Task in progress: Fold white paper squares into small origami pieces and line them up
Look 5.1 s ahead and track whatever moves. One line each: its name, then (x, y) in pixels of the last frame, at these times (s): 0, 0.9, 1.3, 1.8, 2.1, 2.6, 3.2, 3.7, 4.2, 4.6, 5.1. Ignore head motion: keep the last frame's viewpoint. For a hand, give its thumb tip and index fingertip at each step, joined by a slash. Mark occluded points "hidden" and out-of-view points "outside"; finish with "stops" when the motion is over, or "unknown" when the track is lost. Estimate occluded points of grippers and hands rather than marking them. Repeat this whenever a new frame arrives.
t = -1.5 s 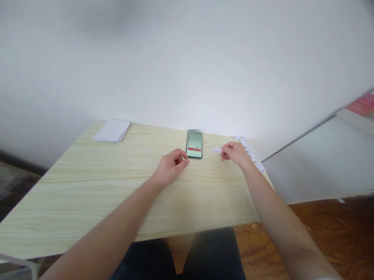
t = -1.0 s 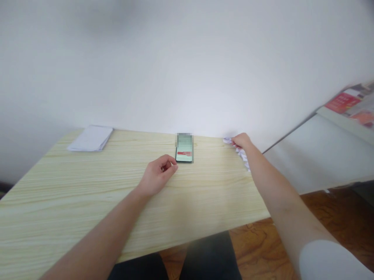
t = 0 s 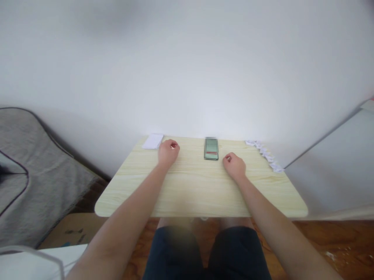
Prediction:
white paper sheet: (153, 141) (154, 139) (155, 139) (158, 137) (155, 133) (214, 149) (213, 157) (214, 155) (212, 159) (212, 162) (210, 157)
left hand: (177, 147)/(178, 146) (158, 143)/(153, 143) (159, 144)/(153, 143) (159, 142)/(157, 142) (156, 132)/(155, 133) (206, 151)/(204, 152) (207, 156)/(204, 159) (207, 155)/(208, 154) (203, 157)/(208, 155) (209, 156)/(212, 159) (209, 155)/(208, 155)
right hand: (226, 158)/(226, 159) (226, 158)/(226, 159) (226, 158)/(226, 159) (226, 158)/(226, 159) (228, 157)/(227, 158) (213, 151)/(212, 149) (215, 156)/(213, 153) (217, 154)/(214, 150) (217, 155)/(216, 154) (216, 157)/(213, 157) (217, 152)/(217, 151)

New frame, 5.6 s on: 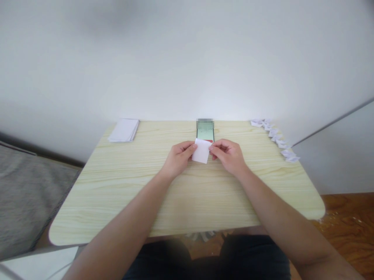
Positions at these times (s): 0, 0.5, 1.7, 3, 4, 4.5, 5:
left hand: (198, 146)/(202, 145) (198, 146)/(204, 147) (196, 147)/(193, 149) (195, 154)/(199, 152) (201, 151)/(200, 152) (201, 151)/(199, 152) (201, 152)/(199, 155)
right hand: (209, 148)/(210, 150) (211, 147)/(212, 149) (203, 159)/(202, 155) (208, 150)/(211, 147) (208, 147)/(208, 148) stops

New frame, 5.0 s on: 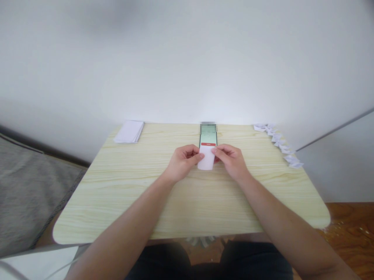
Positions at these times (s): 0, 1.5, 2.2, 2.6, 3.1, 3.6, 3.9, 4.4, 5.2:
left hand: (205, 155)/(202, 158) (205, 155)/(202, 150) (205, 155)/(203, 148) (201, 154)/(202, 151) (199, 154)/(202, 153) (201, 155)/(205, 153) (203, 153)/(204, 148) (204, 153)/(204, 151) (204, 153)/(204, 155)
right hand: (213, 150)/(211, 153) (211, 153)/(213, 157) (212, 153)/(212, 152) (213, 154)/(212, 153) (214, 155)/(211, 154) (213, 151)/(212, 153) (209, 157)/(211, 160) stops

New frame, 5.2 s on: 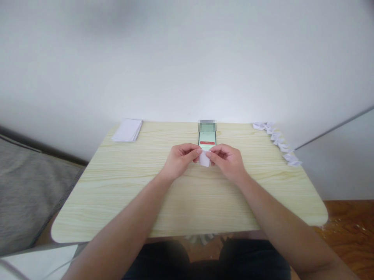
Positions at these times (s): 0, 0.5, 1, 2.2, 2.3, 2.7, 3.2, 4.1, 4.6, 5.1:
white paper sheet: (205, 159) (205, 159) (204, 161) (209, 155) (209, 154) (209, 154) (209, 152) (206, 151) (207, 152) (201, 165)
left hand: (202, 151)/(203, 154) (202, 152)/(203, 155) (202, 152)/(201, 157) (206, 155)/(200, 164) (207, 155)/(199, 164) (207, 155)/(201, 165) (206, 155)/(201, 164) (205, 155)/(199, 166) (206, 157)/(201, 165) (199, 161)/(198, 160)
right hand: (208, 155)/(208, 154) (208, 155)/(210, 156) (207, 155)/(208, 157) (211, 148)/(214, 154) (213, 148)/(214, 153) (212, 150)/(215, 143) (213, 150)/(217, 145) (211, 151)/(207, 143) (210, 153)/(210, 152) (209, 170)/(204, 172)

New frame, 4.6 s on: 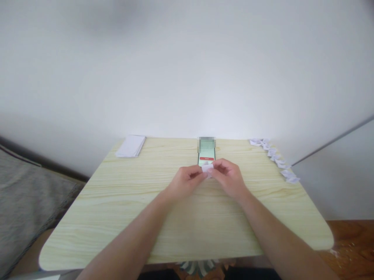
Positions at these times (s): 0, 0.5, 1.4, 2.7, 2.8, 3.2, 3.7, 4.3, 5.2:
white paper sheet: (207, 170) (201, 182) (211, 227) (208, 221) (208, 220) (208, 220) (210, 221) (209, 227) (209, 237)
left hand: (207, 174)/(202, 182) (199, 178)/(198, 177) (203, 244)/(211, 238) (201, 241)/(209, 237) (200, 241)/(209, 237) (203, 244)/(212, 235) (204, 243)/(212, 236) (207, 253)/(217, 243) (203, 266)/(211, 257)
right hand: (210, 170)/(210, 169) (209, 188)/(204, 189) (222, 239)/(216, 240) (218, 223)/(220, 225) (218, 223)/(220, 225) (218, 223)/(221, 225) (220, 224)/(222, 219) (221, 224)/(220, 221) (215, 236)/(218, 235)

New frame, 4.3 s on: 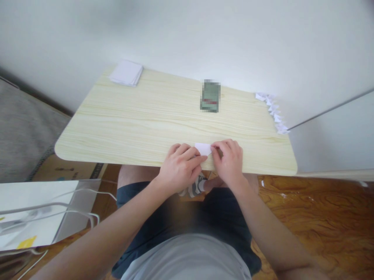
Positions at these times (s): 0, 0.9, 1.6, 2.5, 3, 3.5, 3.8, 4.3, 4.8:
white paper sheet: (203, 149) (202, 155) (201, 158) (202, 156) (201, 155) (201, 154) (201, 155) (199, 153) (197, 163)
left hand: (199, 163)/(208, 159) (196, 169)/(203, 165) (193, 167)/(198, 166) (197, 158)/(195, 160) (196, 158)/(195, 160) (193, 157)/(195, 158) (193, 157)/(196, 157) (192, 161)/(197, 160) (191, 171)/(196, 162)
right hand: (214, 149)/(213, 148) (207, 155)/(209, 156) (205, 161)/(206, 156) (204, 161)/(205, 162) (203, 162)/(204, 161) (204, 162)/(201, 157) (204, 162)/(201, 155) (206, 158)/(206, 149) (198, 153)/(204, 141)

